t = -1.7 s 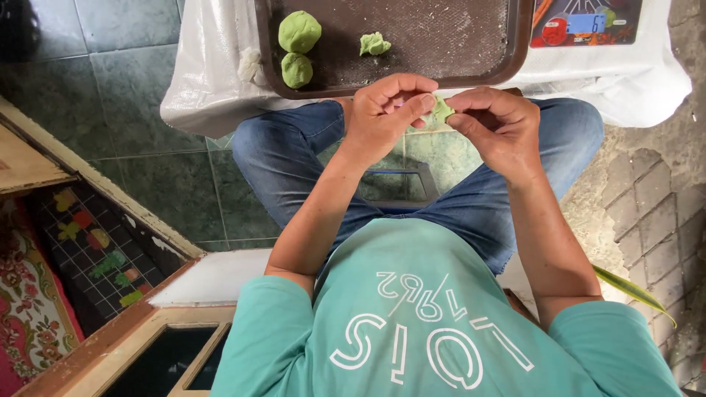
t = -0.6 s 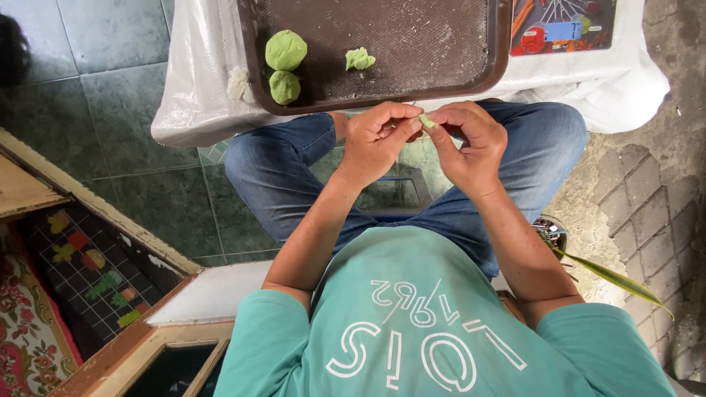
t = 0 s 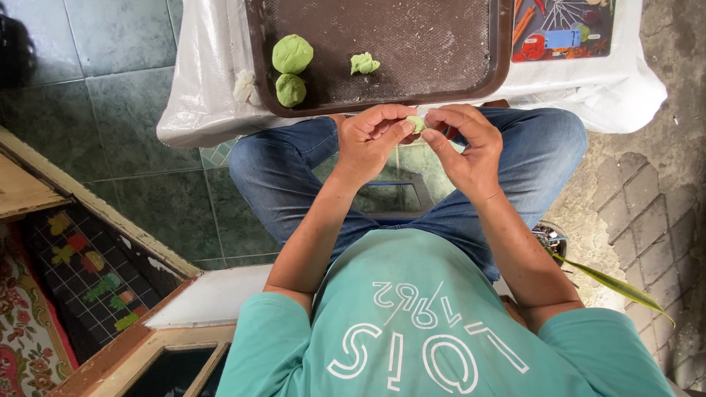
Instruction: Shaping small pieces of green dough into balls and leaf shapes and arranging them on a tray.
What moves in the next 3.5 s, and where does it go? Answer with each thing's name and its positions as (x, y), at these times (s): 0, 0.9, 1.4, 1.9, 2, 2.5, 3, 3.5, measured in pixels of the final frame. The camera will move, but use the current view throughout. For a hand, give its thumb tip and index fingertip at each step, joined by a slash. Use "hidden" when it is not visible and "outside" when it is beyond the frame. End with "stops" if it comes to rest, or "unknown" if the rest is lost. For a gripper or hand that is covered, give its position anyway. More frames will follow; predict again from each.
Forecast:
small piece of green dough: (415, 124) (427, 128) (423, 128) (430, 128) (426, 123) (414, 126) (420, 128) (426, 130)
left hand: (413, 124)/(413, 109) (416, 128)/(425, 119) (414, 125)/(424, 113) (426, 140)/(430, 125) (420, 134)/(423, 123) (405, 130)/(410, 117) (411, 138)/(412, 127) (412, 131)/(416, 124)
right hand: (422, 132)/(428, 121) (426, 133)/(434, 123) (423, 134)/(433, 121) (423, 134)/(433, 128) (422, 128)/(429, 125) (313, 182)/(311, 151) (422, 144)/(418, 131) (420, 144)/(425, 119)

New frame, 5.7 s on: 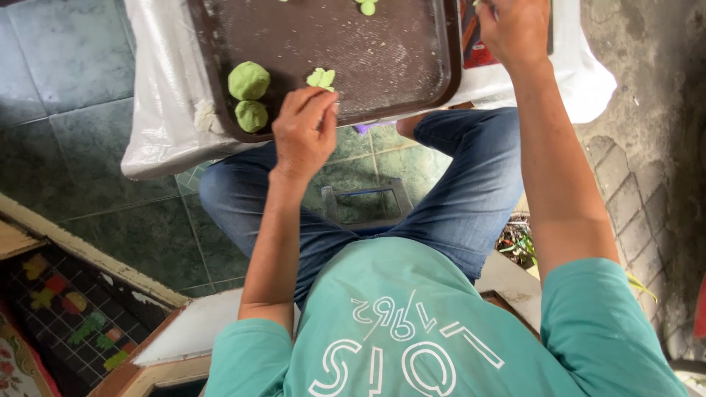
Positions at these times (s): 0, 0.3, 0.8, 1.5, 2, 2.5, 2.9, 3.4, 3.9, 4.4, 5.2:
small piece of green dough: (477, 3) (404, 100) (381, 137) (377, 155) (367, 177) (364, 160) (371, 149) (370, 153) stops
left hand: (330, 102)/(336, 94) (372, 132)/(368, 113) (372, 147)/(371, 130) (368, 156)/(371, 152) (367, 178)/(371, 154) (366, 162)/(361, 152) (369, 146)/(369, 140) (368, 149)/(369, 136) (367, 154)/(368, 141) (370, 151)/(373, 146) (362, 160)/(368, 146)
right hand: (483, 2)/(490, 4) (402, 101)/(407, 91) (395, 129)/(393, 128) (386, 155)/(382, 147) (375, 177)/(372, 172) (371, 169)/(370, 162) (375, 151)/(372, 145) (371, 161)/(373, 153) (375, 156)/(376, 151) (370, 162)/(370, 154) (381, 157)/(379, 145)

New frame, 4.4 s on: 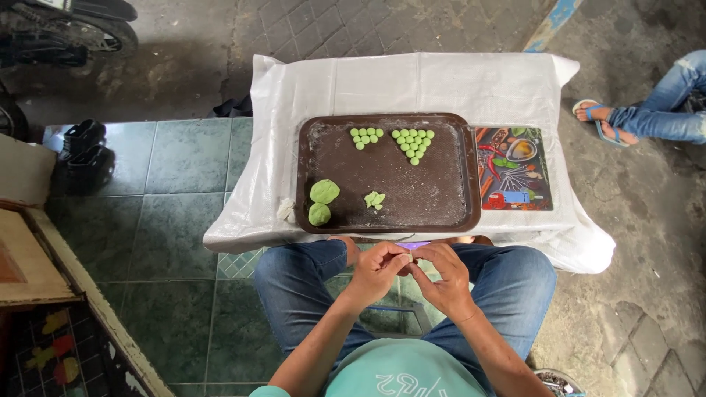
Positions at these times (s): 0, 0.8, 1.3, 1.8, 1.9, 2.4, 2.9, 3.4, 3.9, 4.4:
small piece of green dough: (411, 257) (411, 258) (410, 259) (406, 258) (407, 261) (412, 248) (423, 243) (423, 251) (413, 253) (410, 255)
right hand: (410, 261)/(412, 254) (417, 263)/(416, 253) (409, 264)/(411, 258) (412, 265)/(408, 252) (410, 267)/(405, 254) (417, 252)/(416, 242) (421, 248)/(428, 241) (428, 249)/(422, 250) (425, 245)/(422, 247) (413, 254)/(413, 247)

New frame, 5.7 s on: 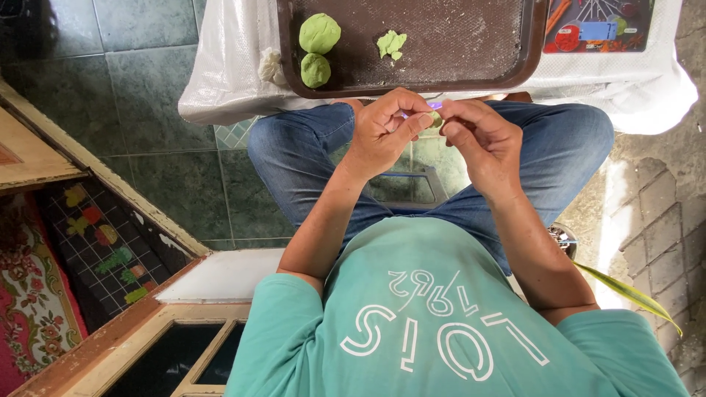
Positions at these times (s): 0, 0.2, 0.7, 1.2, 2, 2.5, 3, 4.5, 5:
small piece of green dough: (435, 119) (441, 119) (442, 125) (442, 123) (436, 134) (441, 128) (446, 123) stops
left hand: (427, 118)/(429, 110) (432, 120)/(438, 109) (431, 125)/(438, 120) (437, 124)/(437, 116) (433, 134)/(440, 101) (431, 127)/(435, 114) (433, 124)/(441, 108) (434, 123)/(438, 112) (439, 125)/(442, 112)

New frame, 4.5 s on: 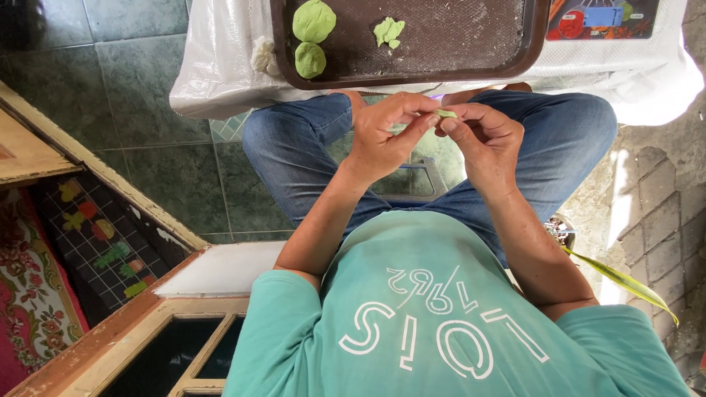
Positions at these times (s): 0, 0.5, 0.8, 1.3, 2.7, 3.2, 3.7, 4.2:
left hand: (432, 117)/(437, 105) (438, 119)/(441, 106) (436, 114)/(452, 106) (433, 116)/(438, 108) (430, 114)/(445, 105) (435, 121)/(443, 95) (429, 118)/(435, 111) (433, 119)/(436, 114)
right hand: (440, 120)/(446, 111) (443, 122)/(448, 111) (440, 125)/(447, 115) (446, 122)/(445, 110) (440, 125)/(446, 115) (440, 129)/(455, 103) (443, 130)/(438, 117) (437, 131)/(441, 126)

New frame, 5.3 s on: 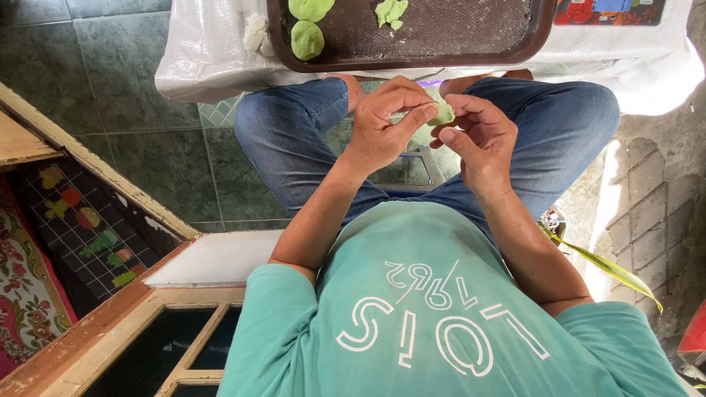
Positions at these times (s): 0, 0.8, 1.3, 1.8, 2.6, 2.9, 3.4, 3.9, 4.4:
left hand: (434, 106)/(437, 104) (433, 108)/(440, 103) (428, 102)/(431, 92) (443, 114)/(442, 103) (433, 108)/(435, 95) (434, 107)/(443, 89) (438, 115)/(444, 93) (437, 117)/(437, 87) (431, 124)/(442, 111)
right hand: (440, 128)/(449, 108) (448, 111)/(457, 95) (453, 113)/(446, 119) (448, 111)/(447, 116) (454, 121)/(456, 104) (441, 115)/(448, 103) (449, 107)/(447, 109) (457, 101)/(445, 105) (466, 107)/(456, 99)

